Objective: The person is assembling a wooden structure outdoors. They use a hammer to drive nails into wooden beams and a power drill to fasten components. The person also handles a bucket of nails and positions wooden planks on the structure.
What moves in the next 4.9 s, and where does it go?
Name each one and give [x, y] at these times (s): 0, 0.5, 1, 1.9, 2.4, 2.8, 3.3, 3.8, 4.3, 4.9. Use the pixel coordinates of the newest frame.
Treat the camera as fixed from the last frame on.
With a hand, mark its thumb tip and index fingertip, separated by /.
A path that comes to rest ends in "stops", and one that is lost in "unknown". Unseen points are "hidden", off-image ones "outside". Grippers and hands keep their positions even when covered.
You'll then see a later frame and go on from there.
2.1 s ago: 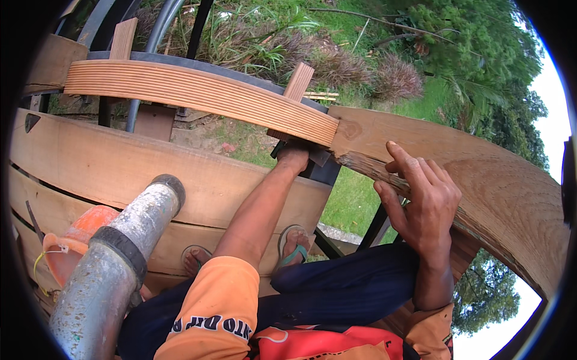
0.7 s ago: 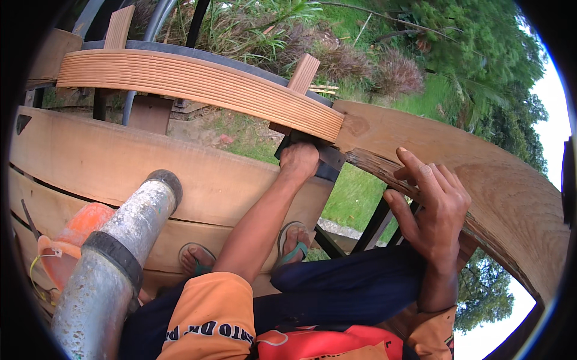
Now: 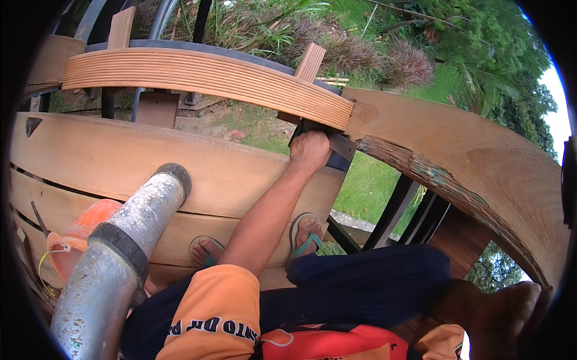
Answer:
metal try square with teal handle: [338, 144] [337, 141] [341, 148] [323, 156] [310, 163] [308, 158] [328, 149] [336, 148] [343, 148] [347, 147]
black pencil: hidden hidden hidden hidden hidden hidden hidden [308, 324] [403, 109] [349, 116]
left hand: [327, 147]/[320, 146] [325, 146]/[319, 143] [325, 149]/[321, 145] [309, 152]/[306, 134] [306, 160]/[303, 148] [302, 159]/[294, 152] [319, 156]/[306, 139] [318, 150]/[305, 137] [326, 148]/[322, 146] [328, 148]/[330, 151]

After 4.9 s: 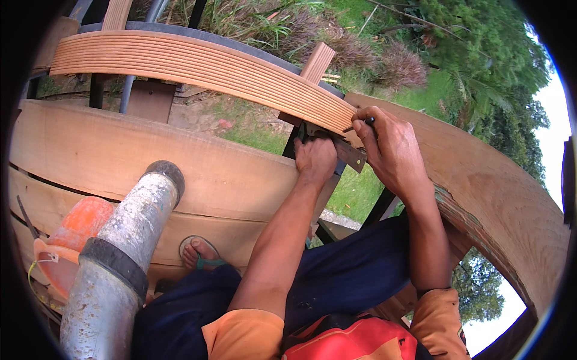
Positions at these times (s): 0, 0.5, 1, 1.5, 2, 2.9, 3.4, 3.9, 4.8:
black pencil: [359, 125] [350, 133] [344, 137] stops
right hand: [360, 124]/[363, 121] [349, 138]/[348, 132] [344, 141]/[341, 134] [342, 142]/[340, 134] [346, 138]/[350, 135] [345, 141]/[350, 140] [342, 142]/[343, 138] [345, 141]/[344, 136] [346, 140]/[349, 140]

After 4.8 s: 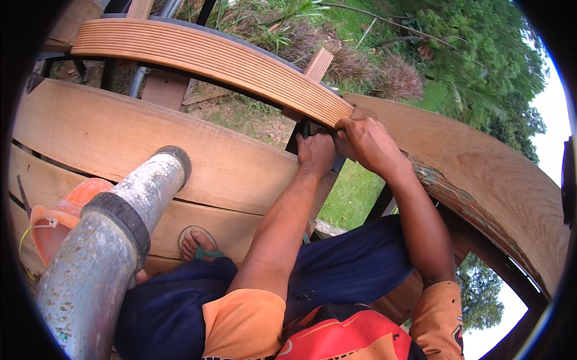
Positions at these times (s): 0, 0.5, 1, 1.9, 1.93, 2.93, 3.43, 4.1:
metal try square with teal handle: [341, 145] [341, 146] [337, 147] [336, 155] [330, 156] [252, 192] stops
black pencil: [341, 130] [346, 132] [381, 113] [501, 251] [493, 246] [285, 180] [287, 183] [292, 176]
left hand: [327, 145]/[327, 148] [326, 146]/[326, 150] [321, 149]/[320, 144] [327, 139]/[318, 144] [320, 146]/[313, 151] [272, 159]/[250, 150] [308, 116]/[326, 90] [306, 118]/[323, 91]
right hand: [344, 134]/[347, 134] [348, 136]/[349, 130] [380, 104]/[386, 106] [486, 250]/[499, 223] [475, 247]/[487, 220] [280, 197]/[282, 175] [280, 197]/[282, 176] [285, 187]/[285, 173]

